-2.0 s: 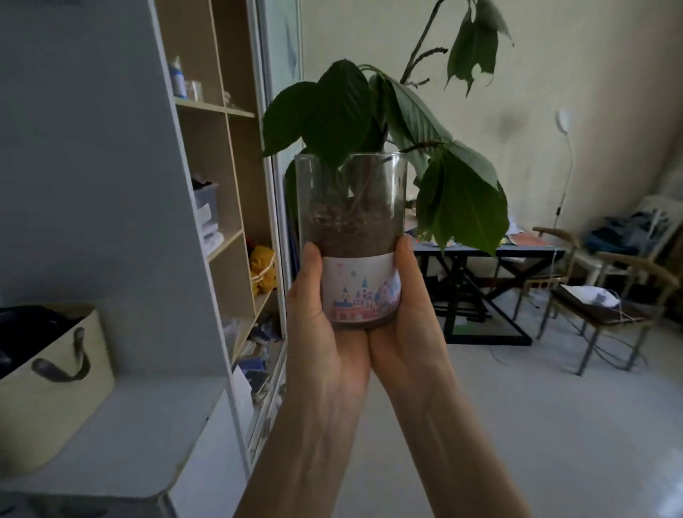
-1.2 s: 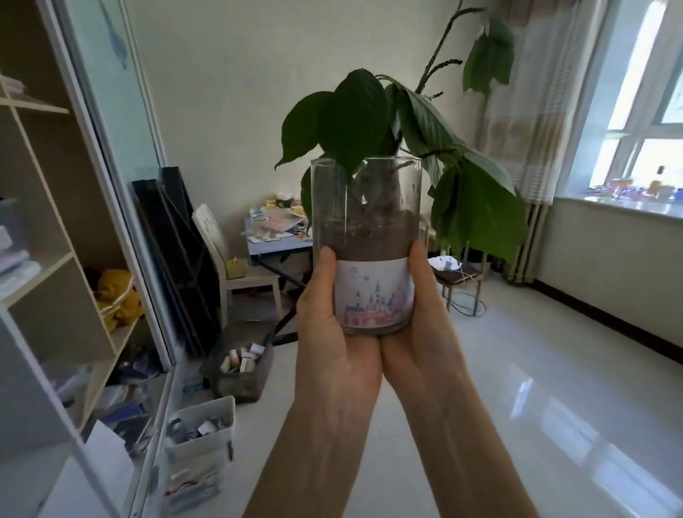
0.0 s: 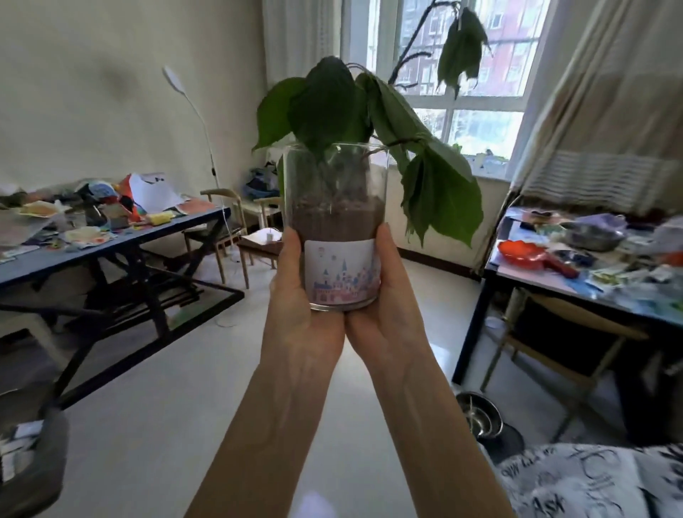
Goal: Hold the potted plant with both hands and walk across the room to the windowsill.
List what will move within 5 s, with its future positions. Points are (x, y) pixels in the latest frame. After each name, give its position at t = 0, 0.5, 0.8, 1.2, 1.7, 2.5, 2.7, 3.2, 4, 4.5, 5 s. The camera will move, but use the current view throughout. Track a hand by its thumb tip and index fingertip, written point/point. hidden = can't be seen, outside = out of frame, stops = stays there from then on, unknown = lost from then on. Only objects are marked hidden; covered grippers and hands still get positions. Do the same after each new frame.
leafy plant in glass pot: (337, 222) (342, 219) (351, 217) (382, 190) (419, 171) (396, 148) (392, 148) (406, 138) (425, 133) (419, 127) (414, 132)
left hand: (295, 230)/(324, 226) (303, 217)/(335, 221) (318, 215)/(345, 221) (356, 189)/(373, 196) (400, 170)/(411, 174) (380, 148)/(391, 149) (378, 145)/(389, 149) (394, 136)/(404, 139) (415, 133)/(424, 136) (411, 126)/(419, 125) (406, 131)/(414, 130)
right hand: (375, 231)/(342, 226) (367, 225)/(347, 220) (374, 221)/(359, 217) (401, 194)/(387, 194) (437, 172)/(421, 176) (405, 147)/(398, 151) (402, 147)/(395, 151) (414, 137)/(407, 141) (434, 131)/(426, 135) (426, 126)/(420, 129) (419, 130)/(416, 134)

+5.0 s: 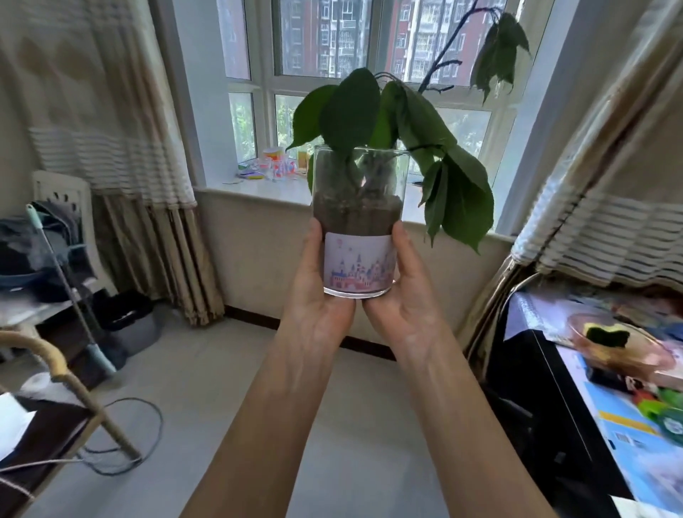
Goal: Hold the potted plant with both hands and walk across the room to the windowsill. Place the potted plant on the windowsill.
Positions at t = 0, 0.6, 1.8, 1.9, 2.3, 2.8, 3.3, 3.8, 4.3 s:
leafy plant in glass pot: (359, 219) (374, 174) (298, 146) (296, 147) (294, 142) (284, 135) (263, 125) (283, 128) (301, 130)
left hand: (324, 219)/(358, 212) (354, 171)/(373, 170) (282, 142)/(298, 144) (279, 143)/(294, 144) (281, 139)/(293, 138) (271, 133)/(282, 136) (250, 124)/(261, 125) unknown
right hand: (388, 224)/(362, 218) (397, 172)/(376, 179) (308, 146)/(300, 149) (305, 149)/(297, 152) (302, 142)/(297, 146) (292, 135)/(287, 138) (270, 128)/(266, 126) unknown

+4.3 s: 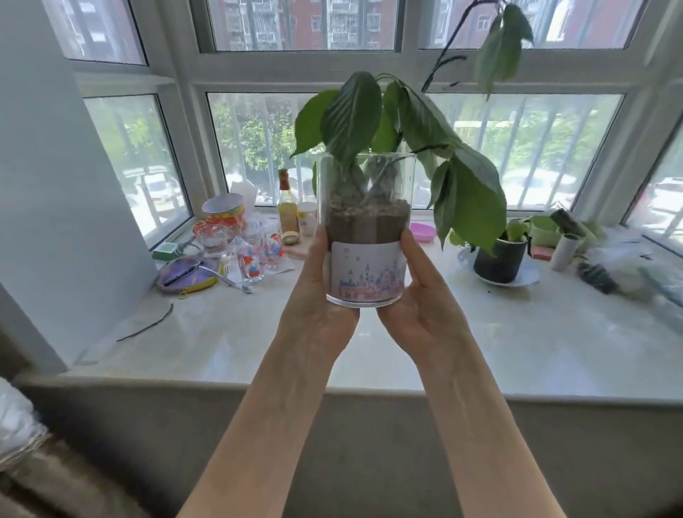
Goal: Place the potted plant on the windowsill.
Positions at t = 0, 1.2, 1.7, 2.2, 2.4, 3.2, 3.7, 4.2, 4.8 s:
leafy plant in glass pot: (367, 228) (369, 230) (359, 243) (358, 241) (357, 242) (361, 247) (360, 249) (360, 253) (361, 258)
left hand: (326, 228)/(359, 221) (340, 230)/(360, 230) (335, 243)/(356, 243) (336, 240)/(353, 243) (337, 240)/(355, 243) (343, 246)/(359, 249) (342, 248)/(357, 251) (356, 268)/(359, 261) (362, 276)/(359, 265)
right hand: (391, 237)/(370, 225) (383, 232)/(375, 235) (370, 245)/(370, 247) (366, 244)/(369, 246) (367, 244)/(370, 246) (372, 249)/(373, 254) (370, 249)/(371, 255) (369, 254)/(370, 256) (372, 264)/(368, 260)

